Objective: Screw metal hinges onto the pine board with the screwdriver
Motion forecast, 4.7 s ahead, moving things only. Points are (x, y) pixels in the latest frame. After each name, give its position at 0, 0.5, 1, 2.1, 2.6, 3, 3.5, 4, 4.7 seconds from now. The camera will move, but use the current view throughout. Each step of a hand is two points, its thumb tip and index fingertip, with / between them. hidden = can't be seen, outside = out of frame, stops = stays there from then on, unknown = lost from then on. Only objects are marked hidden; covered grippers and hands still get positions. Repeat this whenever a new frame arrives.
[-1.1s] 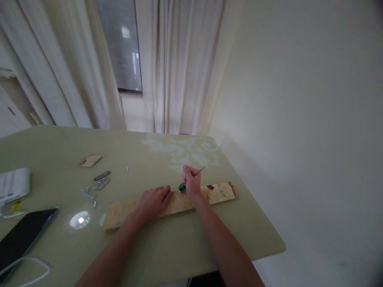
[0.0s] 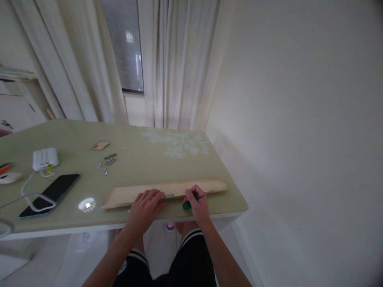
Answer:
long pine board: (166, 192) (169, 191) (169, 180) (166, 194) stops
green-handled screwdriver: (196, 199) (189, 200) (190, 186) (182, 177) (181, 177) (181, 176) (176, 177) stops
left hand: (162, 201)/(164, 196) (166, 197)/(166, 197) (173, 183)/(175, 183) (169, 200)/(170, 188) stops
right hand: (186, 188)/(188, 197) (183, 192)/(185, 189) (190, 177)/(187, 174) (176, 175)/(178, 186) (175, 176)/(179, 188) (175, 176)/(178, 188) (168, 178)/(174, 189) (168, 172)/(178, 174) (171, 165)/(183, 164)

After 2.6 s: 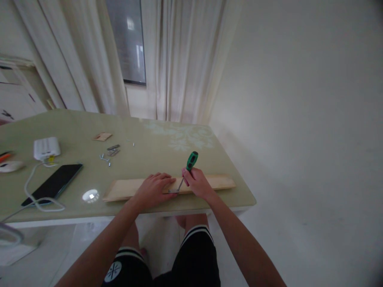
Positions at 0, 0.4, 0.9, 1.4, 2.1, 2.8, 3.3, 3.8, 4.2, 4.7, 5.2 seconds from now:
green-handled screwdriver: (189, 170) (188, 169) (183, 169) (184, 168) (184, 170) (185, 170) (190, 169) (181, 169) stops
right hand: (182, 169)/(186, 181) (182, 169)/(185, 181) (175, 170)/(181, 182) (175, 165)/(184, 167) (178, 157)/(190, 157) (181, 159)/(191, 161) (184, 159)/(198, 161) (171, 162)/(182, 158) (175, 165)/(185, 163) (175, 166)/(182, 163) (173, 165)/(179, 164)

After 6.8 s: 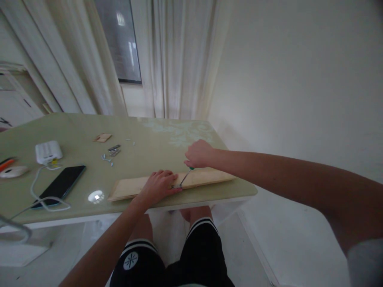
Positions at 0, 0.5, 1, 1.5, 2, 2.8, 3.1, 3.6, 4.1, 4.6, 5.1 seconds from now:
long pine board: (174, 183) (172, 183) (171, 183) (183, 197) stops
green-handled screwdriver: (191, 168) (183, 166) (199, 184) (205, 212) (213, 201) (204, 206) (201, 208) (201, 210) (197, 207) (197, 207) (198, 204)
small metal hinge: (177, 187) (175, 187) (175, 184) (183, 205) (184, 206) (183, 204) (183, 204) (183, 205) (182, 207) (183, 205) (183, 204)
left hand: (180, 189)/(177, 178) (175, 190)/(174, 176) (174, 187)/(172, 179) (178, 208)/(178, 189) (176, 208)/(182, 200) (179, 217)/(176, 213) (181, 212)/(177, 212) (182, 213)/(178, 214) (180, 214)/(177, 215) (182, 209)/(181, 212) (180, 210)/(181, 218)
right hand: (184, 162)/(191, 160) (178, 161)/(187, 157) (200, 189)/(201, 178) (214, 204)/(209, 198) (209, 204)/(207, 205) unknown

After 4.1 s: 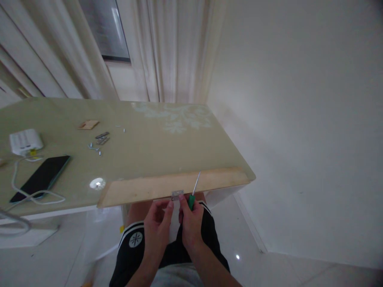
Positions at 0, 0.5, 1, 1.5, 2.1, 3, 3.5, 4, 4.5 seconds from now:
green-handled screwdriver: (193, 195) (193, 195) (194, 192) (203, 195) (202, 185) (179, 180) (174, 179) (172, 180) (177, 177)
left hand: (174, 203)/(172, 203) (177, 198)/(176, 200) (174, 199)/(176, 206) (175, 200)/(174, 184) (170, 196)/(173, 183) stops
right hand: (181, 195)/(183, 206) (181, 194)/(181, 205) (181, 195)/(182, 203) (207, 198)/(199, 191) (200, 176)/(209, 174) (171, 171)/(185, 170) (168, 181)/(173, 177) (165, 183)/(171, 176) (168, 174)/(175, 165)

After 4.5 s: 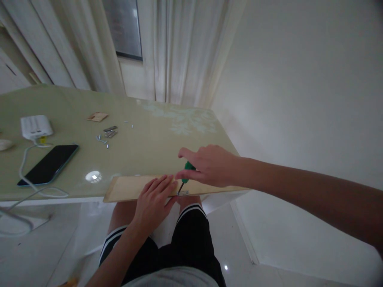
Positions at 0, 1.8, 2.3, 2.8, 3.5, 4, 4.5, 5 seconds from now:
green-handled screwdriver: (186, 177) (184, 183) (183, 186) (185, 186) (186, 176) stops
left hand: (175, 195)/(178, 184) (162, 199)/(169, 202) unknown
right hand: (179, 173)/(184, 166) (180, 178)/(183, 173) (182, 183)/(183, 179) (183, 184)/(183, 178) (175, 169)/(186, 164) (175, 167)/(184, 163) (177, 171)/(182, 168) (178, 167)/(184, 165)

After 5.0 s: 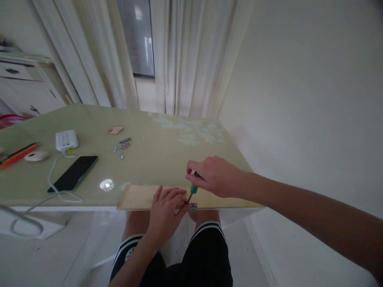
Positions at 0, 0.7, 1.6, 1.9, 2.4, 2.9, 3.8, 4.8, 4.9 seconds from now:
right hand: (186, 179)/(192, 177) (188, 192)/(187, 187) (191, 190)/(183, 185) (185, 180)/(194, 175) (183, 177)/(193, 172) (184, 181)/(195, 176) (177, 186)/(189, 176) (184, 183)/(194, 177) (184, 178)/(192, 173)

